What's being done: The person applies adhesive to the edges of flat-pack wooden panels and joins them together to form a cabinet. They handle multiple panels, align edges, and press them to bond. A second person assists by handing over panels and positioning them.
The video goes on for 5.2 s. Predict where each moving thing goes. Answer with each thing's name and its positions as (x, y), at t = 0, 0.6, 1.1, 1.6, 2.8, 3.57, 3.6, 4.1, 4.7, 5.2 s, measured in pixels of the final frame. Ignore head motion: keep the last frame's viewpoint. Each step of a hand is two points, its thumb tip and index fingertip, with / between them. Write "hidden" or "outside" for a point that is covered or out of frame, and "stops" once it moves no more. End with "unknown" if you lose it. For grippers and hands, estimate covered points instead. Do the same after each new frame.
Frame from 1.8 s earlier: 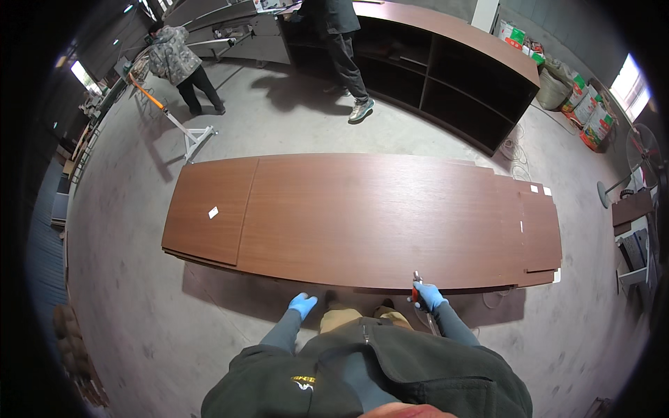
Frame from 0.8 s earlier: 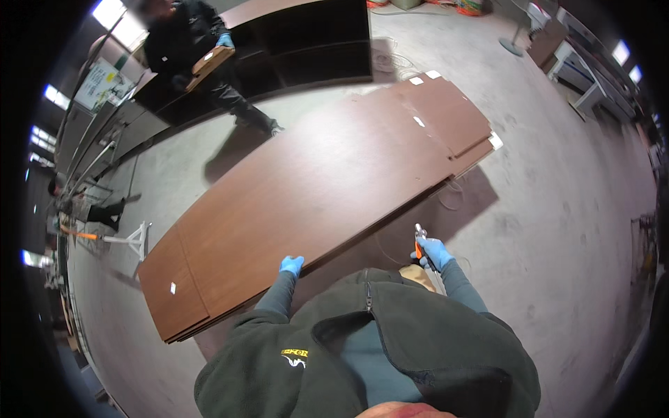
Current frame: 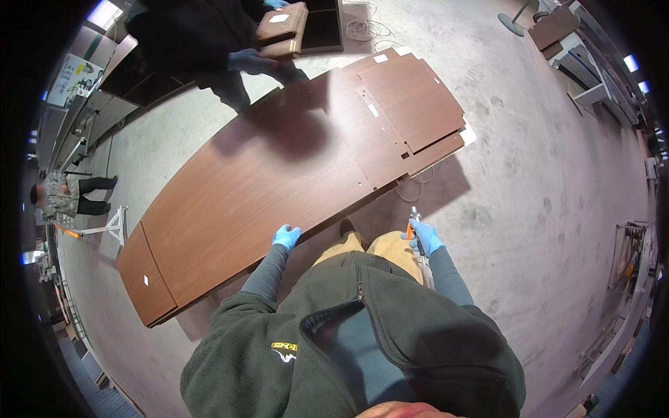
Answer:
air blow gun with orange trigger: (413, 223) (408, 169) (387, 163) (351, 171) (398, 158) (423, 169) (427, 168) (441, 168) (443, 169) (448, 165)
narrow brown panel with groove: hidden (413, 100) (413, 100) (413, 100) (413, 100) (413, 100) (413, 100) (413, 100) (413, 100) (411, 82)
left hand: (299, 230)/(293, 228) (381, 181)/(377, 186) (386, 157)/(393, 165) (350, 161)/(362, 167) (397, 149)/(398, 159) (402, 165)/(394, 168) (404, 165)/(394, 167) (414, 153)/(406, 139) (420, 118)/(411, 99) (422, 112)/(415, 95)
right hand: (412, 219)/(409, 227) (407, 171)/(410, 179) (388, 171)/(389, 176) (357, 164)/(358, 176) (402, 159)/(400, 163) (424, 175)/(417, 176) (428, 173)/(421, 175) (442, 170)/(437, 171) (444, 172)/(439, 174) (449, 166)/(444, 170)

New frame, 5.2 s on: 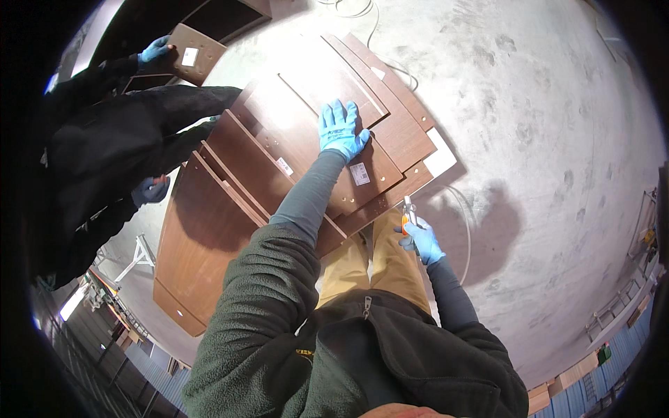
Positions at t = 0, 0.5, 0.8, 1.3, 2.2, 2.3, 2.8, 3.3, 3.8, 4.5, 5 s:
air blow gun with orange trigger: (409, 214) (418, 165) (423, 162) (415, 169) (409, 151) (448, 144) (447, 129) (449, 129) (450, 170) (402, 185) (393, 173)
small square brown panel with holes: (359, 175) (359, 175) (359, 175) (359, 175) (359, 175) (359, 175) (359, 180) (376, 197) (379, 200) (361, 197) (356, 192)
narrow brown panel with groove: (337, 87) (344, 88) (368, 96) (375, 96) (374, 81) (382, 92) (382, 101) stops
left hand: (366, 131)/(351, 102) (367, 112)/(344, 88) (398, 128)/(378, 99) (398, 131)/(382, 99) (388, 120)/(393, 95) (395, 135)/(401, 109) (392, 179)/(379, 138) (395, 210)/(413, 178) (384, 201)/(392, 171) (339, 196)/(346, 198) (363, 198)/(334, 167)
right hand: (407, 222)/(403, 219) (414, 178)/(411, 173) (418, 173)/(417, 168) (403, 179)/(416, 165) (408, 162)/(411, 150) (430, 149)/(438, 145) (430, 135)/(437, 133) (430, 135)/(437, 133) (439, 173)/(445, 169) (391, 196)/(395, 194) (389, 183)/(396, 179)

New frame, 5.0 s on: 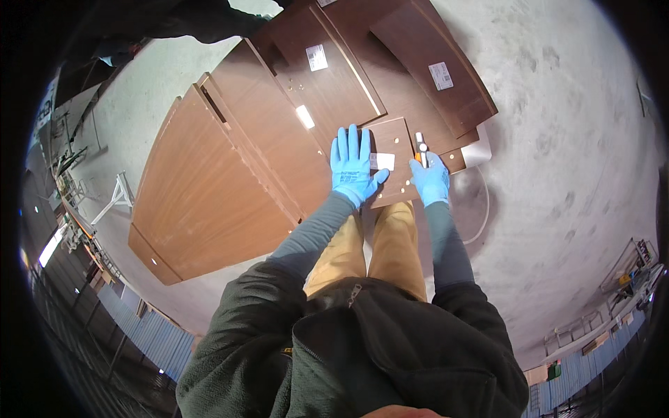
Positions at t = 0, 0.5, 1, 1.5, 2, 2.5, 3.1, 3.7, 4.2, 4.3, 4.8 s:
air blow gun with orange trigger: (421, 150) (487, 121) (408, 89) (418, 103) (394, 141) (403, 176) (469, 175) (463, 157) (401, 120) (390, 120) (348, 123)
narrow brown panel with groove: (439, 73) (438, 71) (384, 47) (375, 40) stops
left hand: (387, 172)/(363, 130) (380, 162)/(357, 120) (377, 162)/(357, 120) (373, 158)/(356, 121) (374, 153)/(359, 108) (392, 142)/(388, 88) (391, 147)/(411, 107) (392, 145)/(408, 104) (393, 142)/(402, 105) (397, 139)/(400, 105) (386, 120)/(393, 90)
right hand: (416, 161)/(422, 158) (466, 123)/(487, 117) (405, 104)/(420, 94) (414, 115)/(423, 107) (397, 155)/(404, 148) (405, 188)/(399, 183) (452, 171)/(456, 170) (461, 151)/(453, 158) (389, 99)/(403, 132) (378, 108)/(394, 123) (341, 119)/(357, 107)

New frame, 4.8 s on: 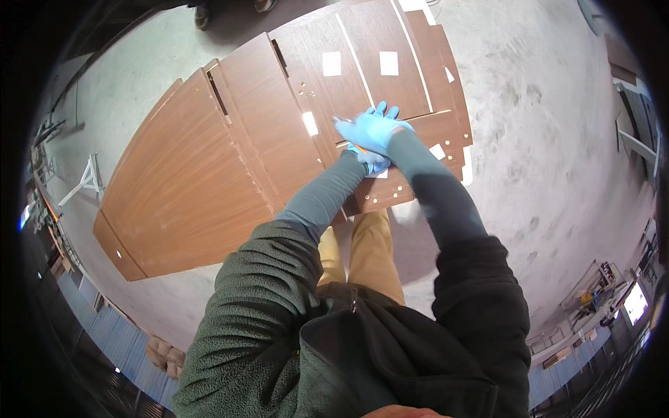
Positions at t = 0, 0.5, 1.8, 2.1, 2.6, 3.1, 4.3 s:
air blow gun with orange trigger: (351, 136) (354, 214) (437, 153) (421, 89) (393, 154) (445, 220) (312, 199)
left hand: (380, 137)/(394, 111) (385, 160)/(407, 124) (385, 158)/(406, 125) (384, 161)/(403, 127) (384, 152)/(400, 112) (383, 161)/(398, 114) (291, 210)/(283, 176)
right hand: (348, 132)/(361, 122) (357, 216)/(361, 226) (423, 171)/(420, 158) (411, 112)/(414, 117) (386, 159)/(387, 171) (444, 214)/(436, 218) (299, 193)/(312, 207)

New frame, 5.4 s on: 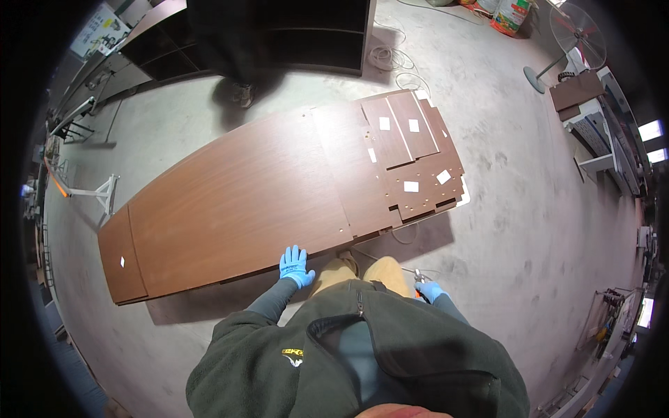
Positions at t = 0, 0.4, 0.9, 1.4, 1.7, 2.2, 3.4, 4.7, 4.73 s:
air blow gun with orange trigger: (420, 280) (399, 274) (317, 260) (315, 278) (324, 269) (327, 262) (328, 250) (328, 253) (324, 257)
left hand: (313, 274)/(302, 250) (326, 277)/(314, 272) (325, 252)/(332, 255) (322, 272)/(328, 274) (329, 262)/(335, 264) (332, 255)/(336, 257) (336, 246)/(337, 248) (340, 248)/(343, 251) (335, 253)/(338, 256)
right hand: (416, 286)/(418, 292) (395, 277)/(397, 281) (364, 250)/(365, 256) (385, 185)/(383, 181) (379, 193)/(377, 185) (343, 184)/(340, 181) (485, 180)/(480, 177) (336, 271)/(331, 255) (330, 275)/(326, 259)

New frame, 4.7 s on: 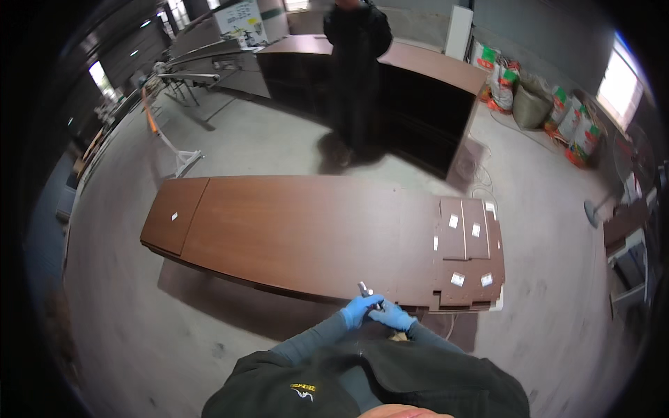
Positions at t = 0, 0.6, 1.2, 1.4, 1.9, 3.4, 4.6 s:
air blow gun with orange trigger: (370, 297) (447, 298) (390, 342) (387, 338) hidden (371, 351) (383, 349)
left hand: (381, 296)/(381, 301) (301, 314)/(299, 316) (294, 332)/(293, 335) (293, 328)/(292, 333) (279, 346)/(278, 348) (286, 335)/(284, 339) (300, 335)/(296, 334)
right hand: (368, 312)/(369, 301) (439, 301)/(438, 298) (388, 352)/(397, 351) (383, 349)/(392, 348) unknown

